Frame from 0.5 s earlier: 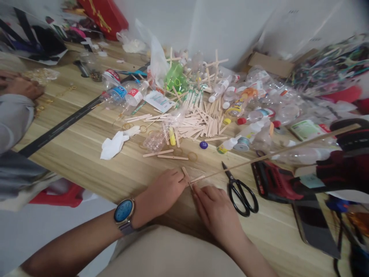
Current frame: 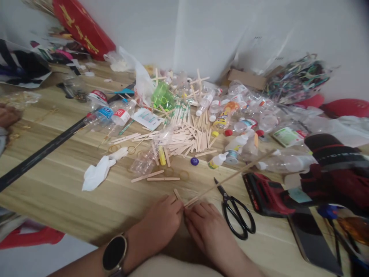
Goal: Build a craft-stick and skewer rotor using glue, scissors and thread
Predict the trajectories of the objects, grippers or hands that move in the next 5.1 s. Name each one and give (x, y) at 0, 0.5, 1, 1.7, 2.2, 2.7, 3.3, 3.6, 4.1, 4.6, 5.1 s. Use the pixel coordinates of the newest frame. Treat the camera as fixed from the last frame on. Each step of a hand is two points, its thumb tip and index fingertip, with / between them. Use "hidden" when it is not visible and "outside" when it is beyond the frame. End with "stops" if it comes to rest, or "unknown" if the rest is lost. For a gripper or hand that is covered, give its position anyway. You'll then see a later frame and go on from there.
wooden skewer with craft-stick rotor: (232, 177) (228, 185) (235, 213) (224, 141) (213, 197) (211, 198) (200, 186) (208, 181) (242, 166) (288, 173) (277, 156)
purple bottle cap: (194, 161) (194, 161) (194, 161) (194, 161) (194, 161) (194, 161) (194, 161) (196, 161) (206, 169) (195, 199) (196, 205)
left hand: (180, 214)/(180, 217) (178, 210)/(182, 212) (194, 181)/(195, 188) (205, 144)/(204, 157) (206, 190)/(197, 211) (205, 187)/(192, 210) (197, 132)/(206, 137) (198, 164)/(200, 161) (207, 171)/(211, 160) (197, 205)/(200, 189) (196, 211)/(202, 196)
right hand: (189, 217)/(184, 216) (196, 202)/(192, 207) (213, 187)/(208, 185) (237, 168)/(236, 154) (216, 204)/(210, 190) (207, 214)/(210, 186) (197, 195)/(189, 203) (208, 193)/(196, 195) (225, 194)/(214, 194) (258, 181)/(251, 185) (238, 175)/(232, 178)

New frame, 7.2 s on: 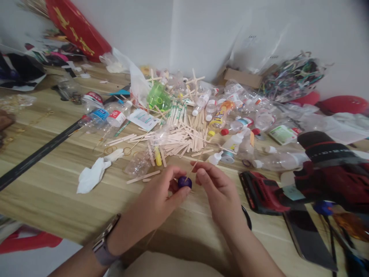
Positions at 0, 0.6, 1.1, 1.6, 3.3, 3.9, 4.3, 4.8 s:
wooden skewer with craft-stick rotor: (176, 196) (183, 174) (180, 184) (162, 203) hidden hidden (188, 190) (177, 187)
purple bottle cap: (184, 182) (188, 168) (189, 176) (184, 157) hidden hidden (191, 149) (189, 148)
spool of thread: (228, 156) (228, 156) (228, 156) (228, 156) (229, 159) (218, 157) (212, 156) (204, 154)
left hand: (186, 187)/(186, 176) (186, 162)/(183, 164) (190, 167)/(187, 172) (185, 163)/(185, 166) unknown
right hand: (197, 169)/(191, 168) (185, 171)/(181, 165) (184, 176)/(176, 177) (186, 172)/(179, 171) (240, 152)/(237, 153) unknown

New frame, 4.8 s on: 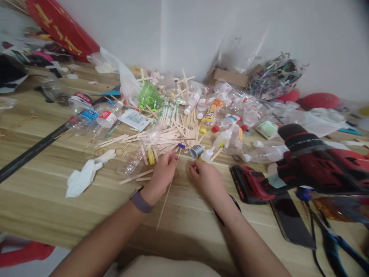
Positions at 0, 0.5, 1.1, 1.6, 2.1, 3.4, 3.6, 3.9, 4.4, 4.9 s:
wooden skewer with craft-stick rotor: (171, 185) (181, 182) (180, 184) (181, 183) (180, 181) (186, 186) (188, 185) (186, 185) stops
left hand: (175, 160)/(178, 152) (179, 165)/(184, 158) (174, 166)/(177, 167) (176, 167)/(174, 173) (183, 163)/(177, 171) (183, 169)/(186, 167) (184, 169)/(187, 168) (181, 168)/(186, 170) (178, 169)/(180, 171) (178, 170)/(179, 172)
right hand: (193, 167)/(193, 171) (184, 164)/(180, 167) (187, 167)/(182, 169) (187, 168)/(183, 167) (186, 168)/(185, 168) (182, 166)/(184, 170) (182, 166)/(183, 169) (182, 166)/(183, 169) (187, 167)/(184, 167) (188, 175)/(183, 165)

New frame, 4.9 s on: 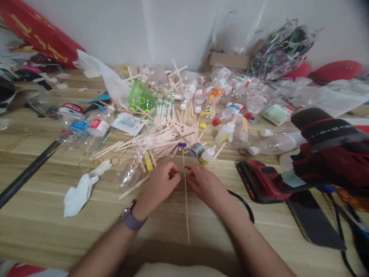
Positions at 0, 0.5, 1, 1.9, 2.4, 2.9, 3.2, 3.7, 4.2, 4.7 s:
wooden skewer with craft-stick rotor: (186, 189) (184, 189) (185, 189) (185, 191) (178, 191) (176, 191) stops
left hand: (177, 175)/(178, 176) (179, 175)/(179, 177) (178, 169)/(177, 174) (179, 165)/(179, 171) (180, 169)/(183, 176) (180, 174)/(183, 175) (179, 174)/(181, 177) stops
right hand: (190, 178)/(183, 168) (186, 173)/(185, 176) (186, 172)/(184, 175) (190, 175)/(181, 170) (188, 177)/(181, 175) (187, 174)/(181, 173) (186, 174)/(179, 171) (183, 180)/(180, 182) (185, 177)/(180, 172) (185, 171)/(177, 170)

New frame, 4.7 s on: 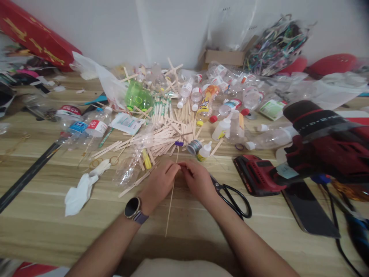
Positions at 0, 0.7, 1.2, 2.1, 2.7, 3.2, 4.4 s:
left hand: (175, 170)/(179, 172) (175, 171)/(182, 169) (174, 169)/(178, 171) (168, 169)/(173, 171) (174, 169)/(173, 170) (173, 174)/(175, 179) (175, 173)/(174, 177)
right hand: (183, 167)/(175, 167) (182, 167)/(177, 169) (182, 166)/(179, 169) (190, 169)/(188, 174) (186, 168)/(185, 172) (186, 170)/(181, 170) (186, 173)/(178, 162)

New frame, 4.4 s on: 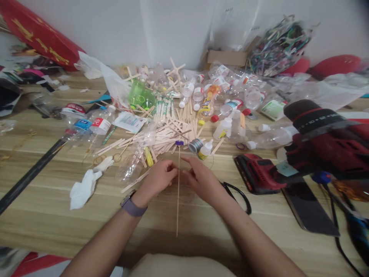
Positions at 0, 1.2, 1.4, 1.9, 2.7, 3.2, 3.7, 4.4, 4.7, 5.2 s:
left hand: (176, 170)/(176, 175) (176, 174)/(180, 178) (177, 174)/(179, 180) (177, 173)/(180, 177) (174, 169)/(179, 169) (176, 169)/(176, 170) (177, 167)/(179, 166) (179, 170)/(178, 172) (181, 173)/(178, 176) (183, 172)/(180, 179)
right hand: (187, 170)/(180, 159) (185, 172)/(182, 177) (186, 173)/(182, 178) (189, 172)/(185, 175) (198, 165)/(188, 169) (183, 163)/(178, 166) (181, 165)/(174, 169) (185, 166)/(181, 167) (186, 167)/(184, 170) (184, 178)/(183, 176)

